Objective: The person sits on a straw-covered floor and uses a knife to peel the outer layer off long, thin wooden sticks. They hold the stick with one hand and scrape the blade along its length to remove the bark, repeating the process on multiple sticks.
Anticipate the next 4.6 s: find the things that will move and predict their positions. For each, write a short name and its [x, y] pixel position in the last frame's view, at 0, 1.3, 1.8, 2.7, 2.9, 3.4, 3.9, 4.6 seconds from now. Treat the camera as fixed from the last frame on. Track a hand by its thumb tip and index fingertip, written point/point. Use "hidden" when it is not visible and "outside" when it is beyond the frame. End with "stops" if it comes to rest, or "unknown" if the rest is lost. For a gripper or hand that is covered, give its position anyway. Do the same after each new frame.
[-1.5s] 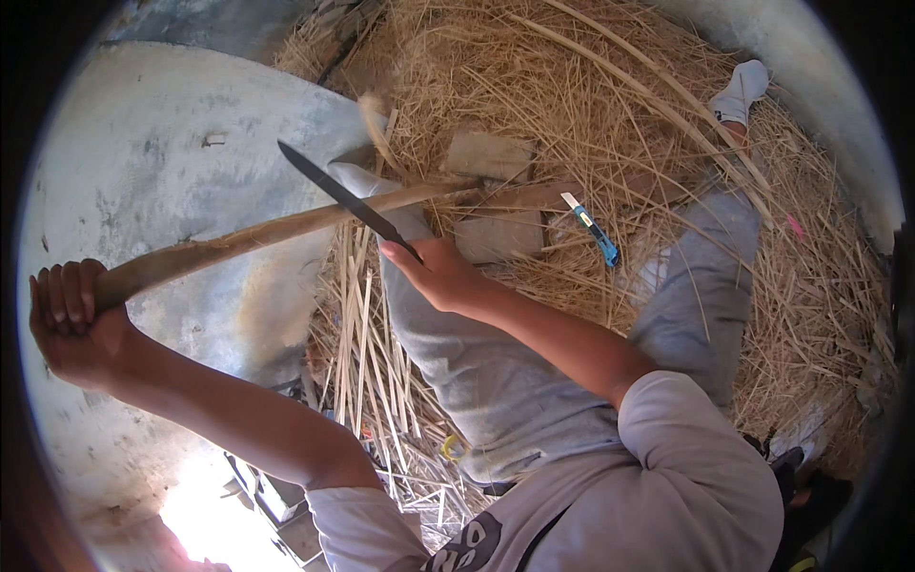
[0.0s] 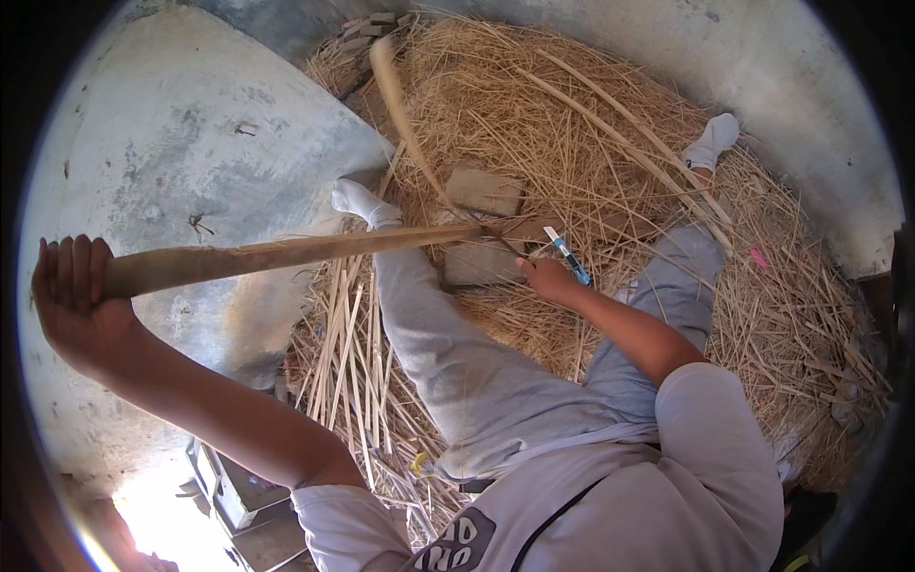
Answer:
black kitchen knife: [500, 240] [520, 252] [608, 261] [532, 267] [650, 227] [755, 235] [793, 232] [549, 298]
long flat wooden stick: [286, 253] [311, 280] [346, 355] [512, 436] [518, 452] [471, 452] [487, 433] [566, 408]
left hand: [49, 247]/[55, 296] [45, 328]/[64, 356] unknown
right hand: [519, 261]/[535, 280] [534, 274]/[546, 288] [609, 261]/[624, 273] [596, 334]/[595, 370] [671, 355]/[632, 394] [727, 386]/[670, 399] [761, 356]/[694, 384] [597, 370]/[587, 376]

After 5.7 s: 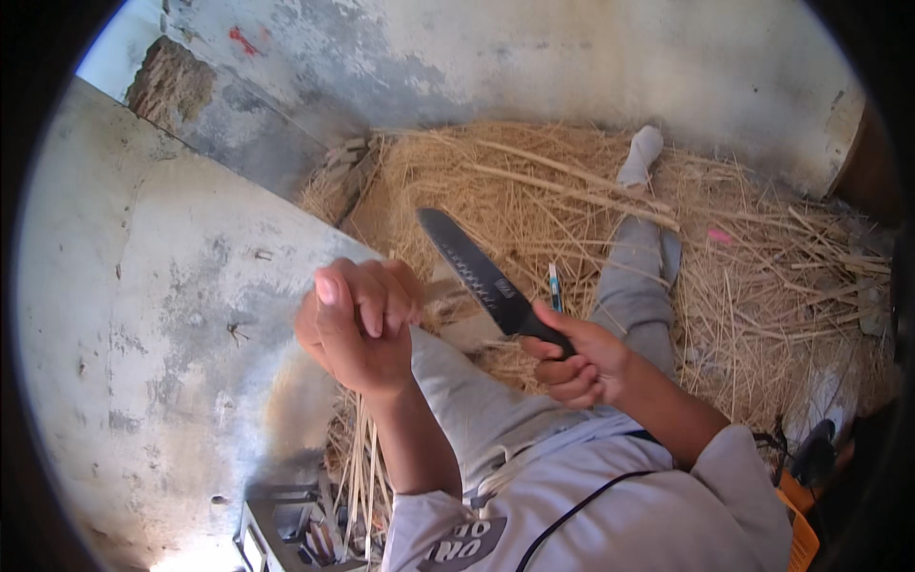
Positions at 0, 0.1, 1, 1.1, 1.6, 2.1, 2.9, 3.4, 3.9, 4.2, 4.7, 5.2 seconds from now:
black kitchen knife: [493, 289] [549, 203] [492, 260] [496, 276] [486, 268] [506, 261] [468, 245] [482, 245] [483, 249] [443, 275] [468, 268] [497, 260]
long flat wooden stick: [436, 290] [421, 288] [429, 246] [403, 259] [430, 258] [467, 229] [422, 251] [440, 257] [427, 256] [396, 269] [379, 261] [379, 266]
left hand: [300, 278]/[358, 320] [286, 279]/[344, 321] [312, 192]/[356, 248] [277, 209]/[322, 260] [330, 202]/[374, 272] [346, 151]/[403, 219] [279, 199]/[317, 254] [290, 242]/[334, 297] [251, 223]/[284, 272] [206, 231]/[233, 278] [201, 234]/[227, 273] [213, 251]/[237, 296]
right hand: [543, 300]/[548, 355] [593, 264]/[578, 322] [527, 312]/[540, 364] [555, 290]/[567, 347] [511, 305]/[518, 353] [514, 287]/[523, 310] [489, 275]/[500, 315] [488, 274]/[499, 303] [497, 272]/[515, 297] [457, 290]/[468, 321] [473, 279]/[487, 312] [494, 279]/[502, 310]

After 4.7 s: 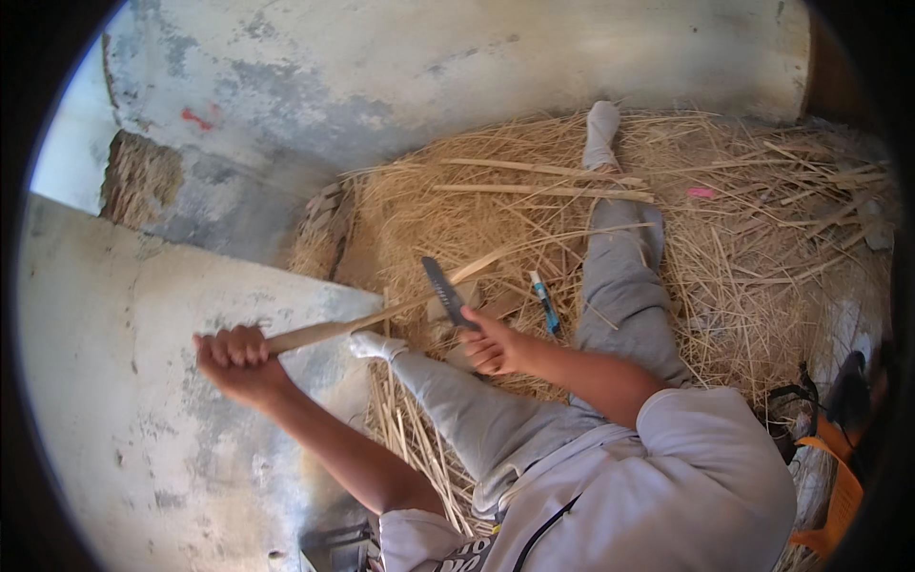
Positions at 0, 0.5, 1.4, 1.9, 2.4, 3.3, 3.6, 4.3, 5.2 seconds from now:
black kitchen knife: [450, 300] [481, 283] [507, 298] [507, 298] [476, 291] [485, 273] [493, 286] [508, 318] [502, 319]
long flat wooden stick: [350, 325] [354, 328] [332, 350] [334, 352] [337, 336] [343, 337] [347, 340] [301, 346] [305, 358]
left hand: [195, 338]/[225, 365] [208, 350]/[238, 383] [215, 367]/[252, 387] [218, 365]/[254, 384] [214, 351]/[250, 368] [222, 362]/[260, 383] [232, 365]/[271, 387] [142, 329]/[159, 349] [145, 346]/[162, 377]
right hand: [458, 310]/[478, 338] [483, 302]/[497, 330] [521, 321]/[536, 329] [521, 321]/[536, 331] [489, 325]/[511, 337] [503, 299]/[514, 306] [499, 315]/[514, 308] [515, 336]/[525, 342] [506, 347]/[520, 346]

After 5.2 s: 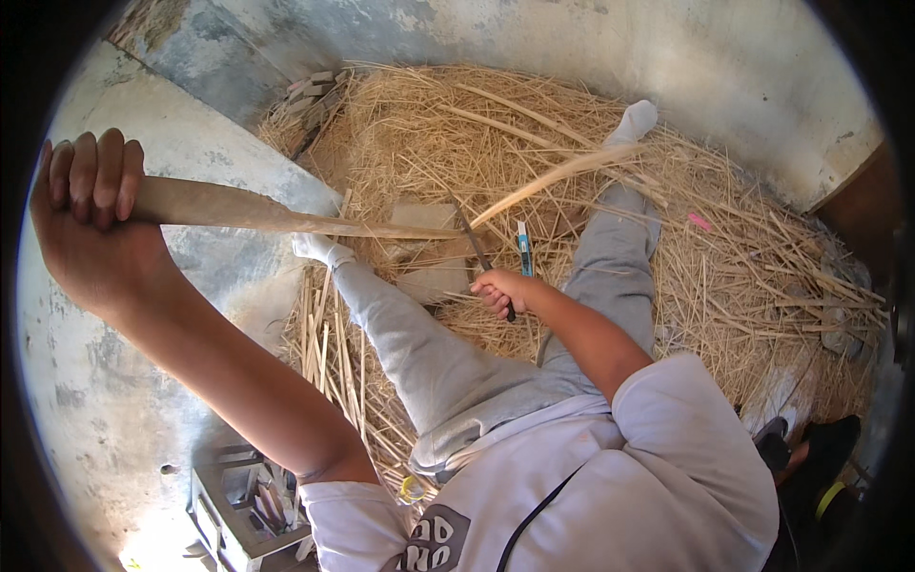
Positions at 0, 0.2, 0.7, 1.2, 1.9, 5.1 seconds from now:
black kitchen knife: [480, 255] [483, 250] [362, 192] [491, 246] [449, 233] [510, 251]
long flat wooden stick: [286, 219] [292, 203] [292, 211] [304, 227] [301, 244] [297, 261]
right hand: [474, 285]/[491, 288] [484, 273]/[497, 282] [417, 247]/[422, 237] [493, 280]/[502, 283] [488, 267]/[494, 272] [520, 284]/[528, 290]

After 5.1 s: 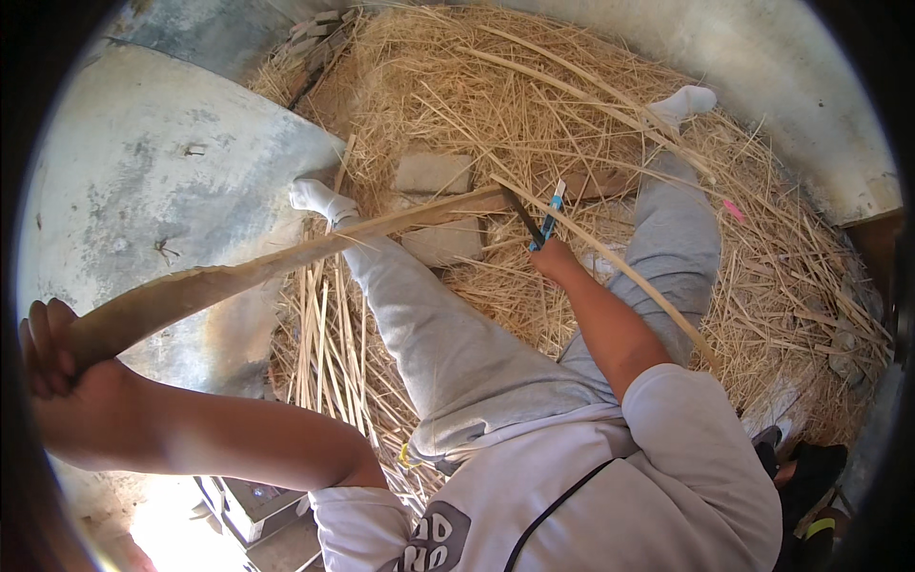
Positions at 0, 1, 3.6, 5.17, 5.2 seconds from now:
black kitchen knife: [525, 219] [494, 229] [518, 233] [472, 238] [474, 235]
long flat wooden stick: [272, 265] [333, 385] [249, 263] [242, 270] [256, 264]
right hand: [533, 256]/[541, 264] [521, 249]/[531, 256] [524, 249]/[536, 257] [484, 258]/[495, 264] [484, 263]/[497, 271]

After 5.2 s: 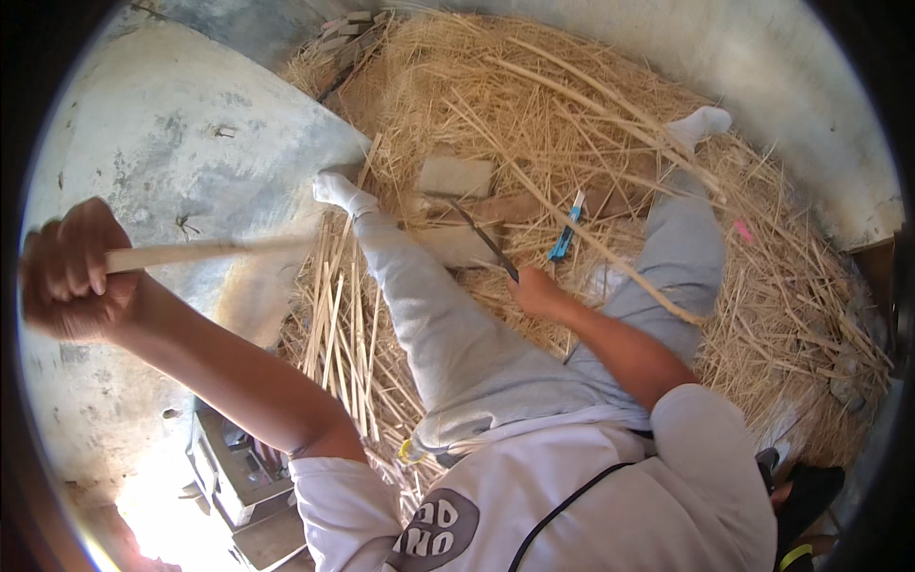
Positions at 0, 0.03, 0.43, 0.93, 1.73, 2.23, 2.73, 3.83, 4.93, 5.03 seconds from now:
black kitchen knife: [488, 242] [490, 239] [534, 127] [455, 134] [513, 243] [496, 238] [531, 244] [465, 240] [550, 146] [582, 126]
long flat wooden stick: [272, 246] [286, 243] [283, 261] [283, 269] [295, 264] [314, 279] [320, 287] [309, 310] [386, 360] [382, 326]
left hand: [39, 277]/[54, 311] [41, 285]/[58, 319] [46, 307]/[69, 337] [54, 321]/[74, 347] [67, 301]/[85, 329] [67, 354]/[86, 370] [71, 355]/[90, 389] [72, 427]/[98, 446] [244, 563]/[250, 552] [236, 514]/[241, 501]
right hand: [498, 261]/[508, 268] [498, 267]/[510, 275] [493, 215]/[496, 220] [471, 217]/[480, 228] [527, 262]/[540, 280] [507, 258]/[524, 278] [533, 265]/[547, 279] [487, 271]/[506, 275] [514, 189]/[532, 199] [534, 158]/[555, 170]

